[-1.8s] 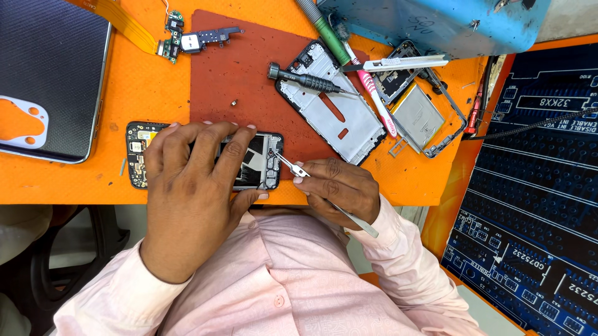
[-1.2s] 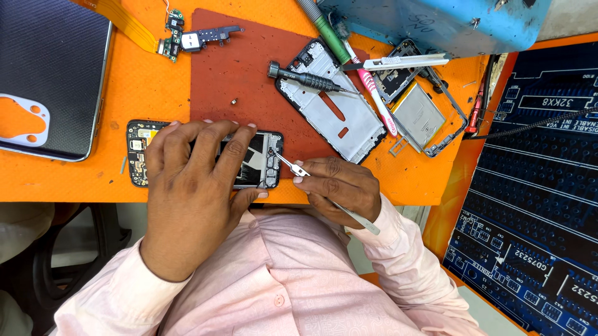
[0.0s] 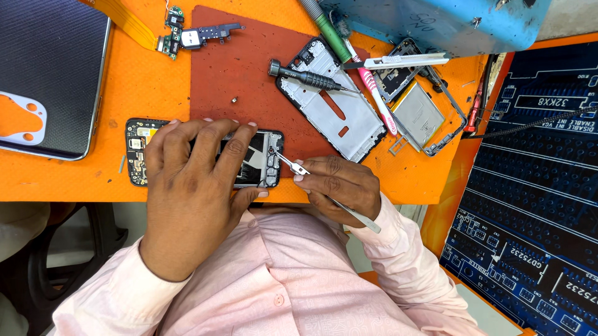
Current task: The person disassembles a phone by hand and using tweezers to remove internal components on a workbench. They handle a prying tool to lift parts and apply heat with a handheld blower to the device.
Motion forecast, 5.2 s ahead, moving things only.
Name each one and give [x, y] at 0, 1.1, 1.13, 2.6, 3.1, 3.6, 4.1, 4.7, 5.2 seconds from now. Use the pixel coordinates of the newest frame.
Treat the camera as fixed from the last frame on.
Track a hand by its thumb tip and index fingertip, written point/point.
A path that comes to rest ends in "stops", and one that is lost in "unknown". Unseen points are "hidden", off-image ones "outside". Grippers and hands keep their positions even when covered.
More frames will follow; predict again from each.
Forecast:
opened phone chassis: [249, 159] [247, 181] [246, 181] [265, 161] [239, 161] [244, 161] [247, 157] [252, 154] [247, 163]
metal tweezers: [329, 195] [331, 209] [332, 210] [352, 150] [340, 108] [340, 108] [340, 108] [340, 108] [345, 115]
left hand: [259, 196]/[251, 129] [242, 207]/[257, 144] [242, 206]/[258, 144] [261, 160]/[265, 136] [245, 195]/[226, 127] [226, 173]/[219, 133] [226, 175]/[219, 136] [227, 172]/[220, 135] [255, 196]/[231, 135]
right hand: [309, 183]/[301, 178] [310, 201]/[303, 193] [309, 202]/[303, 193] [350, 170]/[345, 145] [322, 147]/[321, 131] [270, 151]/[263, 138] [274, 147]/[272, 140] [279, 146]/[275, 139] [339, 133]/[352, 117]

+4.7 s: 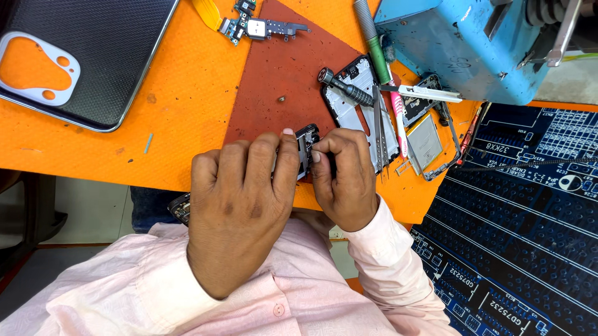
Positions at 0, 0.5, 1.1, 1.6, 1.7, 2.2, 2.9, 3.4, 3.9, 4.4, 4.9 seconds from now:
opened phone chassis: [301, 156] [296, 164] [342, 180] [300, 155] [297, 160] [319, 173] [328, 173] [326, 176] [318, 183] [314, 185] [313, 185]
metal tweezers: [379, 127] [383, 133] [395, 148] [407, 163] [389, 158] [384, 180] [393, 169] stops
left hand: [281, 171]/[283, 132] [294, 198]/[289, 134] [334, 213]/[337, 146] [311, 198]/[291, 124] [309, 196]/[286, 119] [326, 203]/[319, 126] [318, 156]/[334, 121] [324, 145]/[329, 128] [338, 140]/[330, 123] [336, 136]/[327, 125] [336, 135]/[325, 125]
right hand: [319, 151]/[321, 144] [376, 148]/[395, 136] [392, 182]/[398, 179] [403, 200]/[424, 145] [395, 186]/[387, 142] [385, 181]/[384, 164] [355, 159]/[369, 142] stops

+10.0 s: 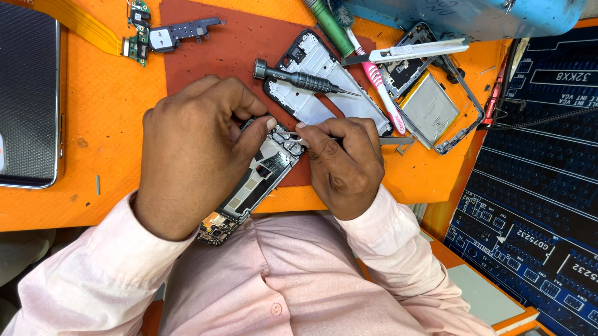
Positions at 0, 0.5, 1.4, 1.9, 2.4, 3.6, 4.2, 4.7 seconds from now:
opened phone chassis: [252, 176] [253, 176] [253, 176] [248, 159] [248, 158] [247, 158] [250, 161] [251, 164]
metal tweezers: [346, 139] [346, 139] [346, 138] [346, 134] [345, 134] [349, 143] [383, 178] [411, 178]
left hand: [267, 123]/[254, 118] [268, 126]/[254, 118] [266, 121]/[253, 116] [260, 173]/[230, 104] [267, 187]/[233, 114] [265, 186]/[232, 116] [257, 196]/[250, 122] [259, 200]/[254, 121]
right hand: [307, 137]/[302, 125] [307, 137]/[302, 123] [307, 137]/[301, 124] [307, 134]/[300, 118] [310, 135]/[293, 119] [325, 144]/[316, 126] [390, 177]/[430, 134] [365, 180]/[350, 165]

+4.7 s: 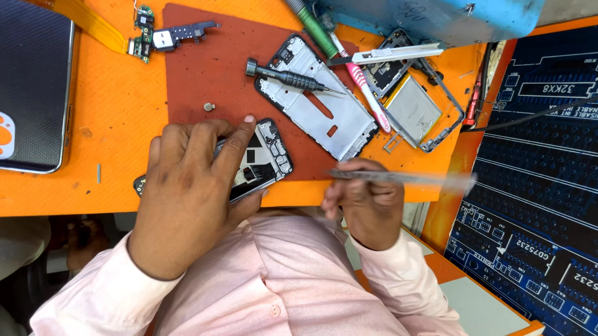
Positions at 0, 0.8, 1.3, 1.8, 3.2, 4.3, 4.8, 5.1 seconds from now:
metal tweezers: [402, 178] [369, 217] [351, 173] stops
right hand: [357, 181]/[342, 166] [342, 195]/[340, 178] [313, 162]/[321, 156] stops

